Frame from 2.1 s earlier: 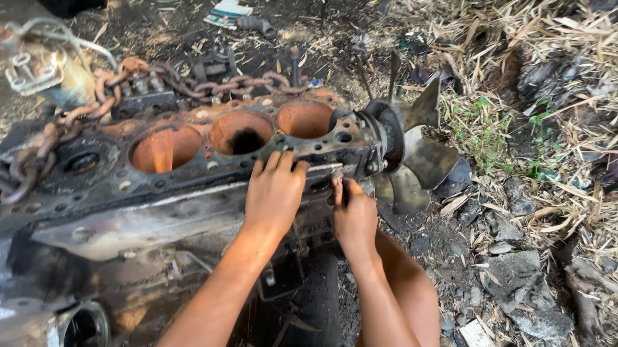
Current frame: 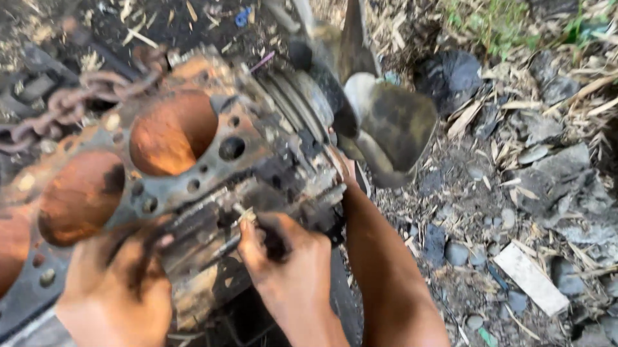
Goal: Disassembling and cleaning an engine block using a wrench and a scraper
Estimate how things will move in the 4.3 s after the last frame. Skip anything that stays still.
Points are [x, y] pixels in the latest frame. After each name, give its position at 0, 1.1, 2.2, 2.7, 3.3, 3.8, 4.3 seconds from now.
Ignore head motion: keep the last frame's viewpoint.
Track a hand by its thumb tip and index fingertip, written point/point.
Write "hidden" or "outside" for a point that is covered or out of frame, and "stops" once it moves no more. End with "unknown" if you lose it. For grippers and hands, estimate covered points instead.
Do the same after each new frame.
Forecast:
metal bolt with washer: [246, 216] [225, 202] [229, 200] [214, 208] [208, 209] [169, 242] [169, 242]
left hand: [152, 260]/[161, 224] [139, 243]/[153, 212] [139, 246]/[161, 210] [140, 241]/[150, 209] [135, 251]/[138, 220] outside outside
right hand: [318, 180]/[322, 172] [225, 215]/[238, 224] [221, 208]/[231, 228] [223, 200]/[208, 243] [220, 197]/[215, 237] [202, 233]/[211, 241] [187, 283]/[192, 295]

